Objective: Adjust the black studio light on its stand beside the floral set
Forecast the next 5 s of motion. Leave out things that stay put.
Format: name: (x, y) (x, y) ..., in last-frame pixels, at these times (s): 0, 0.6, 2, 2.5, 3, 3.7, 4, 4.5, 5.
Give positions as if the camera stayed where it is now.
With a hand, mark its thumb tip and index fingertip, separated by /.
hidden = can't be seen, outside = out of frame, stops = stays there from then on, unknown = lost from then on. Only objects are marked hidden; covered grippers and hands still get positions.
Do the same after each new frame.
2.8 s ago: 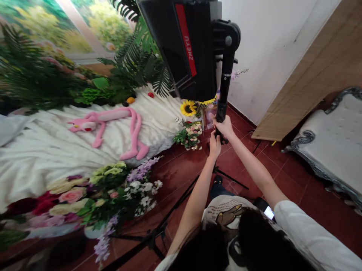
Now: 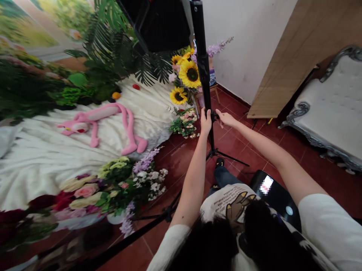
black studio light with red stripe on stand: (164, 21) (161, 21) (167, 193) stops
left hand: (209, 108)/(208, 106) (209, 108)/(209, 106) outside unknown
right hand: (214, 109)/(218, 123) (215, 106)/(219, 120) (64, 259)/(85, 253) outside/(65, 257) unknown

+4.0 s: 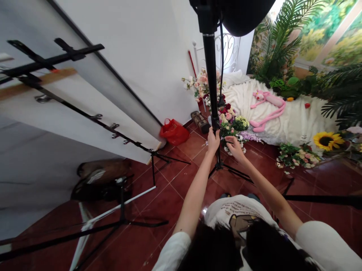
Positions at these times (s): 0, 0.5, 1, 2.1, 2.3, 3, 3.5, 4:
black studio light with round reflector on stand: (211, 64) (210, 58) (211, 55) (211, 56) (211, 55) (213, 60) (212, 55) (242, 140)
left hand: (218, 129)/(217, 128) (217, 120)/(217, 118) (216, 117)/(217, 115) (214, 122)/(217, 121) (213, 124)/(219, 126) (216, 124)/(220, 127) (218, 125)/(218, 125) (256, 162)/(253, 155)
right hand: (227, 143)/(226, 139) (227, 138)/(224, 136) (222, 129)/(219, 128) (220, 126)/(221, 129) (224, 127)/(219, 131) (218, 123)/(220, 131) (239, 152)/(236, 152) (289, 191)/(286, 189)

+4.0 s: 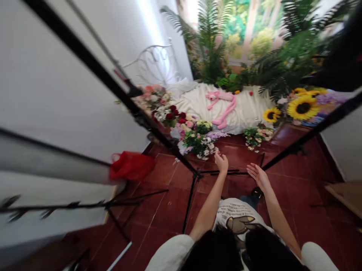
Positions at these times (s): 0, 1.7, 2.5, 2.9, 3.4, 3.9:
black studio light with red stripe on stand: (345, 64) (342, 58) (335, 81) (338, 81) (342, 81) (351, 81)
left hand: (223, 155)/(219, 150) (327, 130)/(318, 123) (312, 139)/(306, 138) stops
right hand: (255, 166)/(252, 165) (300, 160)/(295, 161) (304, 157)/(306, 151) (305, 151)/(310, 149) (307, 147)/(305, 149) (307, 154)/(306, 155)

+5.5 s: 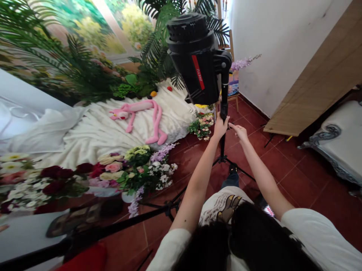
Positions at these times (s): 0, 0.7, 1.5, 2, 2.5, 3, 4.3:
black studio light with red stripe on stand: (195, 60) (201, 160) stops
left hand: (229, 115)/(226, 111) (217, 176)/(218, 176) (19, 265)/(26, 251) (16, 262)/(50, 239) (11, 266)/(51, 240) (17, 263)/(53, 238) (59, 242)/(66, 232)
right hand: (228, 123)/(233, 129) (222, 133)/(224, 138) (87, 212)/(106, 213) (43, 245)/(55, 230) (33, 247)/(63, 224) (74, 227)/(69, 227) outside

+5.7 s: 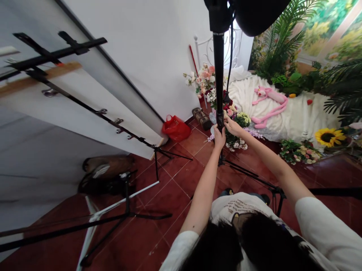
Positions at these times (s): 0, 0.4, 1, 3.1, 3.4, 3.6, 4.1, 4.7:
black studio light with red stripe on stand: (339, 192) (339, 192) (339, 192) (339, 192) (339, 192) (339, 192) (339, 192) outside
black studio light with round reflector on stand: (219, 64) (219, 61) (217, 60) (220, 61) (220, 60) (220, 59) (234, 131) (234, 131)
left hand: (223, 128)/(220, 124) (223, 128)/(219, 125) (223, 128)/(219, 125) (223, 128)/(220, 124) (224, 127)/(220, 124) (224, 127)/(219, 124) (240, 149)/(235, 146) outside
right hand: (224, 124)/(222, 121) (221, 119)/(222, 118) (222, 120)/(222, 121) (222, 117)/(226, 120) (228, 126)/(230, 129) (242, 148)/(243, 149) (284, 185)/(283, 184) (358, 217)/(358, 220)

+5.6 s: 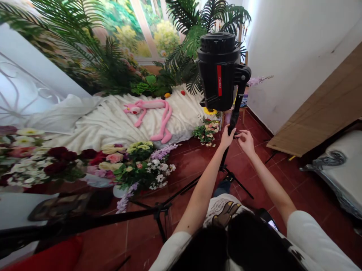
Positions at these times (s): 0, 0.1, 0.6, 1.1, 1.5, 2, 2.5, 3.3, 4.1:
black studio light with red stripe on stand: (219, 73) (219, 73) (219, 71) (215, 54) (220, 38) (220, 37) (218, 39) (216, 40) (218, 44)
left hand: (235, 128)/(232, 126) (235, 128)/(232, 126) (234, 126)/(232, 125) (235, 121)/(234, 121) (236, 113)/(236, 114) (237, 111)/(237, 110) (237, 111)/(237, 111) (234, 129)/(232, 126) (234, 129)/(231, 125)
right hand: (236, 139)/(236, 138) (236, 141)/(235, 140) (242, 142)/(241, 142) (243, 142)/(242, 142) (239, 142)/(234, 136) (238, 135)/(239, 131) (237, 133)/(239, 134) (237, 136)/(238, 138) (237, 131)/(241, 141)

